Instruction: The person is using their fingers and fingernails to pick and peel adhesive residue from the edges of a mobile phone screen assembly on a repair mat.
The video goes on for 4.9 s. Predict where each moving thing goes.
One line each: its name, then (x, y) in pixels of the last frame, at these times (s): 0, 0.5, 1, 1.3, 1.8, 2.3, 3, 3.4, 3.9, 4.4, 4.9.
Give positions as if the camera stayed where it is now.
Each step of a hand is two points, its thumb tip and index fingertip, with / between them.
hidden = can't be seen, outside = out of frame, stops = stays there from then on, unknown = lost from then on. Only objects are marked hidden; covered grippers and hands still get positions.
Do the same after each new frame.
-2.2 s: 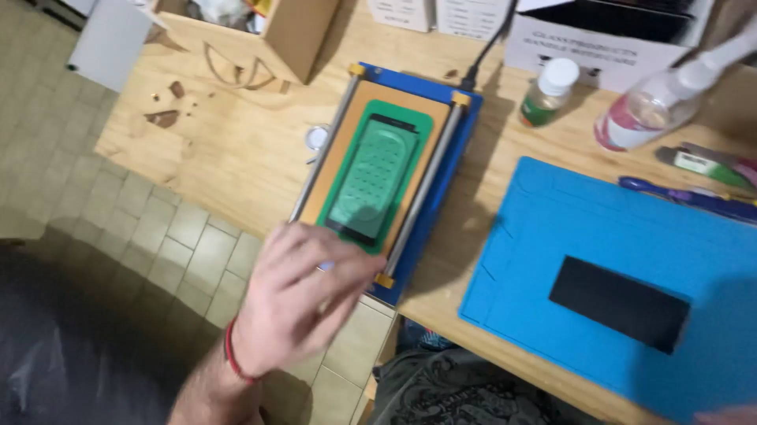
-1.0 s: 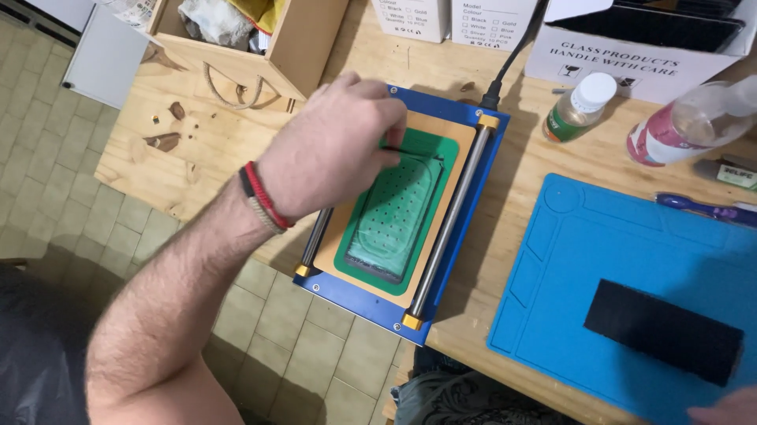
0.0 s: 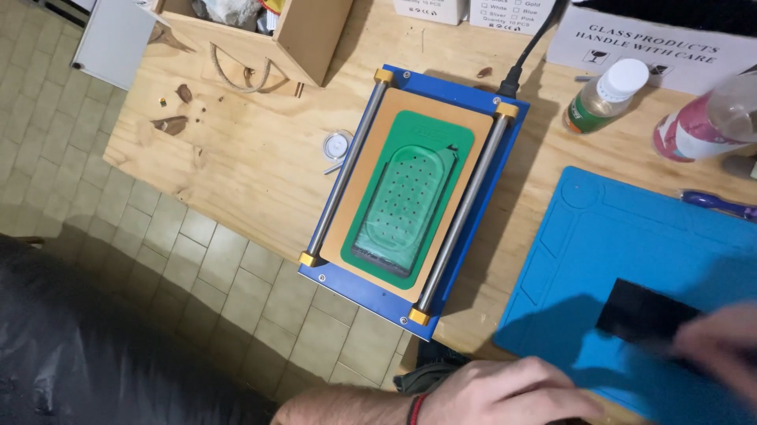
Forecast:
large broken screen glass with black border: (396, 228) (396, 228) (396, 228) (392, 226) (392, 220) (387, 221) (580, 310) (646, 263) (593, 258) (609, 269) (609, 269)
small black glass bezel fragment: (573, 212) (672, 255) stops
left hand: outside/(594, 409) (558, 420)/(571, 410) (561, 413)/(571, 407) (561, 416)/(571, 405) (561, 416)/(570, 406) (560, 411)/(566, 406) outside/(579, 401) outside/(567, 418) outside/(579, 416) (581, 424)/(574, 414) (581, 424)/(583, 419)

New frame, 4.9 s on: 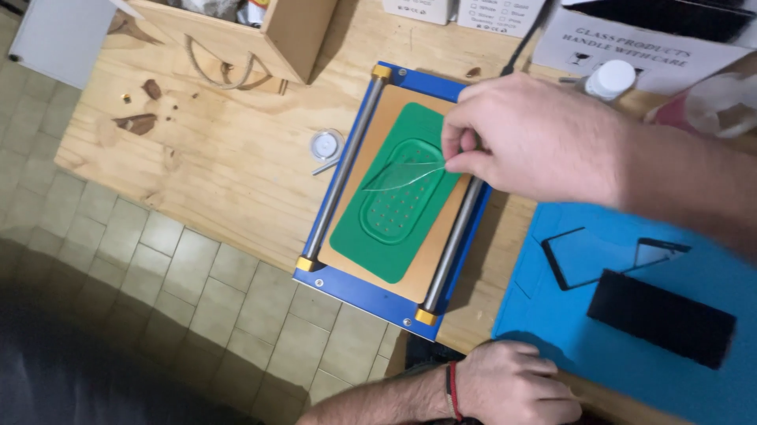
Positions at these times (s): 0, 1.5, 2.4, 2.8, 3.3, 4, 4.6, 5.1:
clear glass shard: (403, 176) (578, 248) (578, 248) (578, 248) (578, 248) (570, 244) (573, 243) (577, 251)
small black glass bezel fragment: (662, 246) (647, 246) (639, 243) (638, 243) (646, 244) (653, 238) (632, 237) (731, 219)
left hand: (575, 412)/(574, 407) outside/(578, 404) outside/(578, 403) outside/(577, 405) (598, 390)/(587, 386) (573, 291)/(541, 242) (581, 292)/(539, 248) (586, 306)/(547, 255)
right hand: (450, 161)/(462, 164) (672, 255)/(675, 248) (668, 254)/(668, 261) (664, 258)/(662, 256) (675, 252)/(671, 242) (694, 238)/(683, 228) (627, 256)/(619, 227) (721, 245)/(727, 213)

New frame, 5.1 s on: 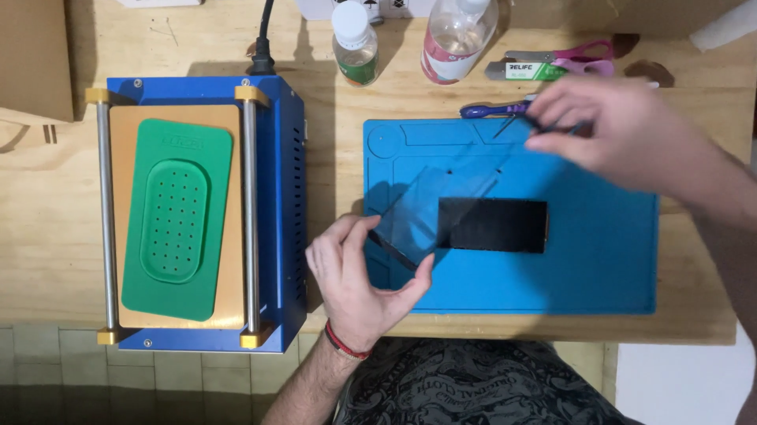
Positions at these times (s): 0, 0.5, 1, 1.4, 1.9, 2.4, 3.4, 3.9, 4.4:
large broken screen glass with black border: (428, 217) (463, 228) (525, 257) hidden hidden hidden hidden hidden hidden
clear glass shard: (414, 201) (443, 225) hidden hidden hidden hidden hidden hidden hidden
small black glass bezel fragment: (532, 122) (463, 234) (510, 258) hidden hidden hidden hidden hidden hidden
left hand: (430, 253)/(375, 220) (466, 273)/(409, 230) (528, 307)/(468, 238) (455, 316)/(441, 296) (463, 318)/(451, 303) (479, 319)/(457, 305) (473, 324)/(453, 308) (461, 368)/(444, 347) (459, 379)/(443, 357)
right hand: (529, 149)/(529, 116) (557, 210)/(579, 177) (537, 257)/(533, 240) unknown

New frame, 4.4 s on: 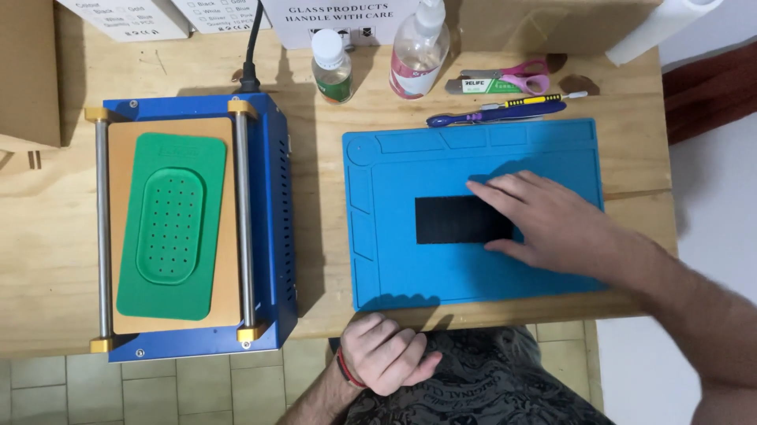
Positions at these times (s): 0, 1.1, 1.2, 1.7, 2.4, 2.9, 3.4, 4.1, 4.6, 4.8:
black phone display panel: (465, 220) (512, 139) (515, 148) (470, 179) (511, 173) (514, 180) (502, 179) (497, 204) (506, 217) (512, 223)
left hand: (441, 357)/(425, 340) (524, 228)/(530, 191) (526, 231)/(525, 188) (446, 179)/(494, 153) (522, 197)/(524, 136) (534, 220)/(517, 141) (489, 193)/(498, 176) (457, 159)/(505, 137) (476, 184)/(491, 212) (489, 195)/(515, 204)
right hand: (489, 251)/(472, 182) (546, 178)/(504, 152) (519, 205)/(517, 140) (466, 235)/(497, 163) (526, 201)/(542, 131) (536, 184)/(533, 131) (542, 161)/(542, 141) (518, 174)/(539, 150) (534, 182)/(512, 161) (509, 195)/(514, 187)

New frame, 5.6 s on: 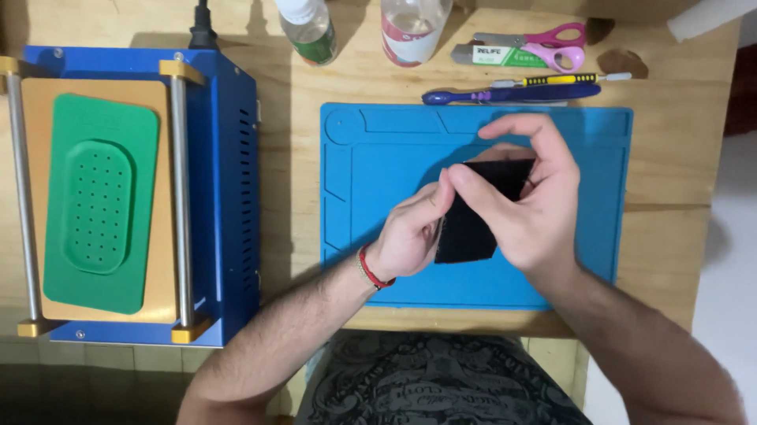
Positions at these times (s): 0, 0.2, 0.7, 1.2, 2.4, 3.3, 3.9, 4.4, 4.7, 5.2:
left hand: (447, 180)/(489, 177) (448, 172)/(500, 164) (466, 179)/(513, 169) (470, 190)/(511, 181) (461, 204)/(487, 194) (465, 173)/(513, 169) (463, 175)/(509, 182) (462, 170)/(514, 175) stops
right hand: (455, 168)/(481, 139) (458, 169)/(480, 131) (473, 175)/(501, 121) (477, 174)/(503, 120) (484, 174)/(503, 119) (487, 175)/(493, 128) (494, 176)/(493, 127) (498, 169)/(490, 126) (502, 161)/(491, 124) (497, 173)/(494, 118)

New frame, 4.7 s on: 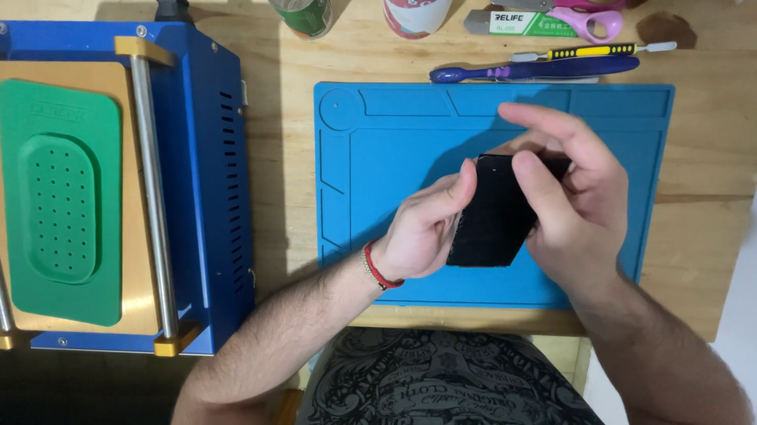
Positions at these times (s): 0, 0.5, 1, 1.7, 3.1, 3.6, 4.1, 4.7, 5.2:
left hand: (470, 163)/(529, 164) (466, 161)/(528, 166) (455, 160)/(521, 164) (461, 163)/(522, 181) (457, 161)/(517, 189) (460, 165)/(518, 179) (451, 157)/(517, 177) stops
right hand: (518, 155)/(507, 110) (513, 169)/(510, 102) (522, 177)/(508, 128) (515, 157)/(504, 156) (520, 172)/(500, 149) (545, 158)/(503, 152) (526, 172)/(493, 145) (540, 175)/(492, 152) (545, 163)/(488, 149)

